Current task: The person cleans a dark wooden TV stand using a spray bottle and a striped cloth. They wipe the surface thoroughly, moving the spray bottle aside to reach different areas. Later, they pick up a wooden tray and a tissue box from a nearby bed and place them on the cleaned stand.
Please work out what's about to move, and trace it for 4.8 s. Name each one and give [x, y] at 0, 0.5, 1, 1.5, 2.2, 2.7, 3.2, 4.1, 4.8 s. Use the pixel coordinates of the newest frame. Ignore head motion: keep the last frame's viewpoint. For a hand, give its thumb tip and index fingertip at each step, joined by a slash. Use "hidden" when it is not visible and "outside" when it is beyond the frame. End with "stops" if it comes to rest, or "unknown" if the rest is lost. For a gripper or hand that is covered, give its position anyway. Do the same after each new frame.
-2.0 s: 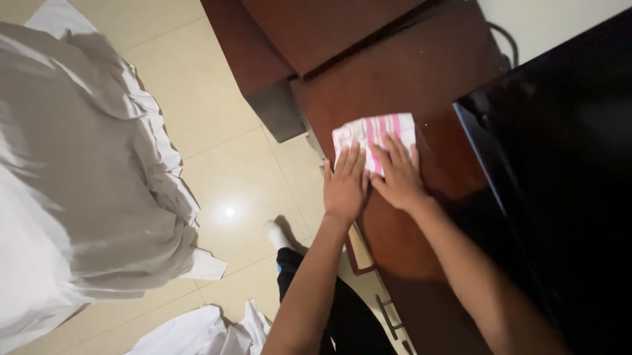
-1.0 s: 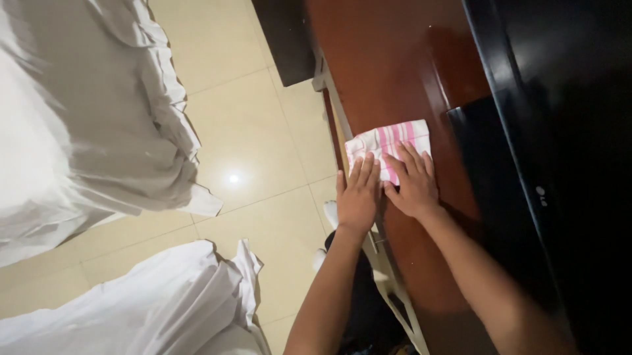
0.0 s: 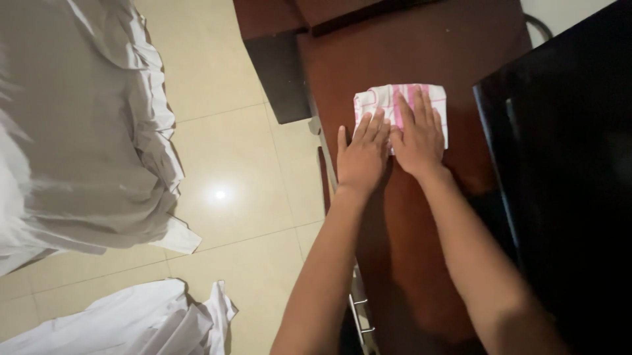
pink and white striped cloth: [401, 118] [389, 159] [415, 243] [416, 223] [415, 174] [417, 168] [418, 297] [400, 200] [425, 254]
left hand: [386, 144]/[387, 119] [378, 191]/[375, 166] [399, 279]/[400, 248] [406, 260]/[405, 234] [412, 206]/[401, 172] [410, 200]/[400, 164] [412, 331]/[403, 291] [399, 237]/[385, 200] [423, 289]/[408, 250]
right hand: [395, 128]/[401, 91] [383, 173]/[386, 137] [407, 255]/[413, 222] [410, 235]/[411, 202] [410, 191]/[407, 157] [407, 188]/[405, 153] [410, 311]/[411, 278] [395, 220]/[388, 184] [418, 271]/[412, 236]

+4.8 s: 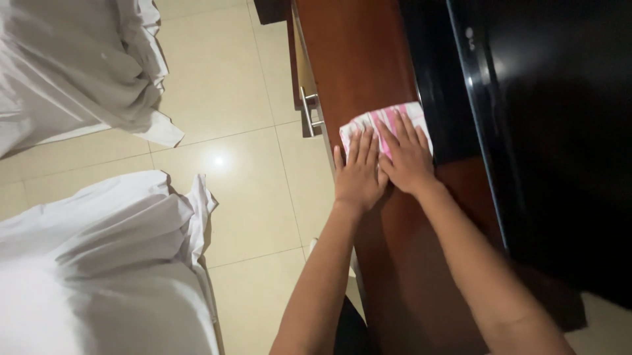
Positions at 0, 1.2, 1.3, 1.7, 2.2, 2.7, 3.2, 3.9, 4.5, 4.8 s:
pink and white striped cloth: [387, 137] [420, 250] [421, 230] [416, 194] [457, 297] [532, 289] [466, 340] [380, 283] [367, 199] [359, 144]
left hand: [382, 167]/[373, 134] [415, 281]/[407, 245] [418, 261]/[408, 227] [413, 228]/[403, 191] [454, 331]/[445, 293] [529, 322]/[528, 285] outside/[463, 341] [379, 319]/[367, 283] [365, 228]/[355, 194] [356, 170]/[347, 139]
right hand: [380, 156]/[378, 120] [412, 263]/[413, 231] [414, 244]/[413, 211] [410, 207]/[408, 175] [450, 310]/[453, 277] [520, 301]/[532, 272] [454, 348]/[462, 315] [375, 298]/[374, 263] [361, 214]/[363, 181] [354, 163]/[355, 132]

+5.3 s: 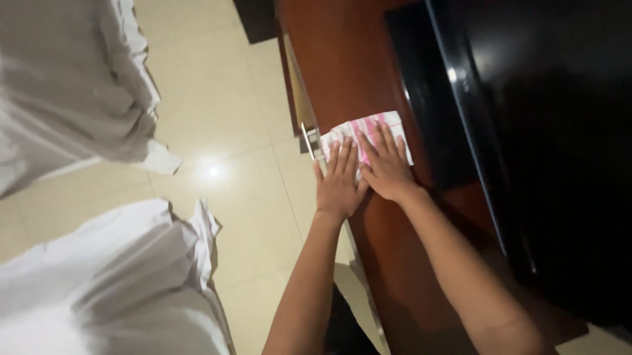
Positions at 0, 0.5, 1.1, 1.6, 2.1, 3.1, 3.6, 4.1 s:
pink and white striped cloth: [366, 146] [357, 115] [338, 54] [288, 4] outside outside outside outside
left hand: [367, 177]/[354, 144] [356, 143]/[346, 110] [328, 79]/[325, 43] [273, 37]/outside [235, 7]/outside outside outside outside
right hand: [362, 165]/[361, 131] [354, 134]/[354, 99] [333, 76]/[340, 43] [281, 24]/outside outside outside outside outside

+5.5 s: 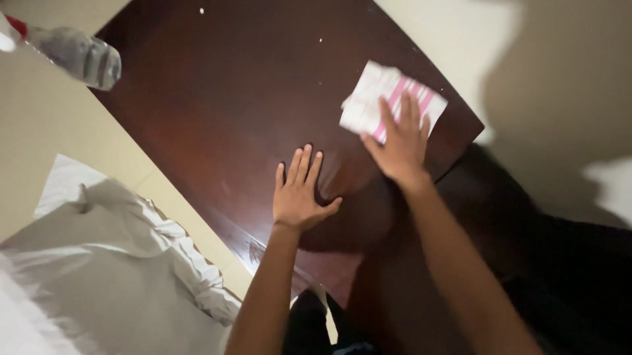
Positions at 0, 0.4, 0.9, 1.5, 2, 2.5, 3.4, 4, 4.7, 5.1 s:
pink and white striped cloth: [392, 106] [419, 118] [394, 156] [436, 113] [384, 173] [386, 66] [315, 210] [308, 251] [245, 179] [243, 166]
left hand: [338, 202]/[318, 151] [340, 200]/[317, 151] [342, 200]/[318, 152] [344, 202]/[319, 153] [341, 202]/[317, 152] [343, 206]/[318, 157] [323, 237]/[301, 210] [331, 267]/[297, 241] [264, 182]/[232, 161] [264, 172]/[235, 147]
right hand: [363, 134]/[384, 97] [396, 145]/[408, 113] [377, 178]/[381, 159] [414, 131]/[423, 111] [375, 196]/[373, 174] [368, 88]/[370, 65] [322, 233]/[309, 214] [325, 181]/[316, 157] [318, 195]/[315, 167] [321, 199]/[316, 170]

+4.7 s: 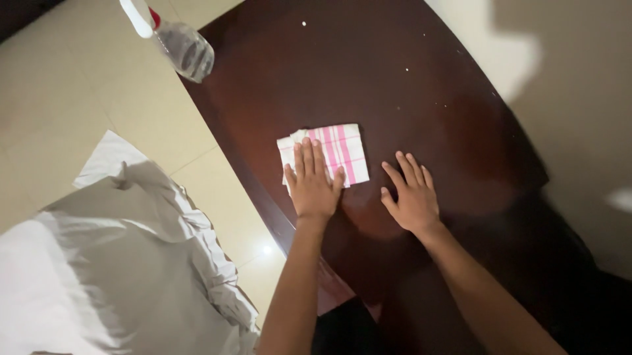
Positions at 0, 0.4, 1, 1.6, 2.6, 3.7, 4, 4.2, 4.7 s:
pink and white striped cloth: [323, 158] [322, 146] [334, 187] [340, 184] [368, 93] [325, 195] [313, 168] [316, 172] [318, 175]
left hand: [340, 165]/[314, 139] [342, 155]/[319, 128] [361, 187]/[336, 152] [321, 168]/[311, 157] [392, 104]/[378, 74] [352, 208]/[329, 178] [343, 179]/[320, 149] [344, 185]/[319, 156] [344, 197]/[320, 164]
right hand: [384, 190]/[387, 163] [386, 194]/[387, 166] [386, 197]/[390, 167] [390, 189]/[391, 163] [386, 189]/[407, 154] [393, 191]/[418, 158] stops

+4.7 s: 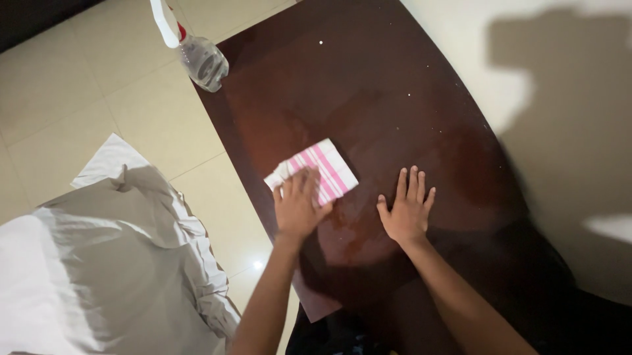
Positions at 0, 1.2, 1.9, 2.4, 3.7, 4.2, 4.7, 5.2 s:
pink and white striped cloth: [311, 177] [304, 141] [325, 63] [285, 165] [286, 92] [297, 114] [296, 163] [304, 228]
left hand: [334, 200]/[313, 168] [327, 163]/[305, 125] [345, 88]/[326, 52] [312, 183]/[283, 149] [306, 113]/[290, 81] [314, 136]/[298, 105] [316, 185]/[299, 154] [325, 254]/[313, 218]
right hand: [382, 198]/[407, 171] [358, 162]/[360, 130] [360, 170]/[362, 138] [356, 171]/[355, 136] [337, 171]/[333, 141] [340, 154]/[347, 120] [339, 148]/[324, 122] [329, 240]/[324, 218]

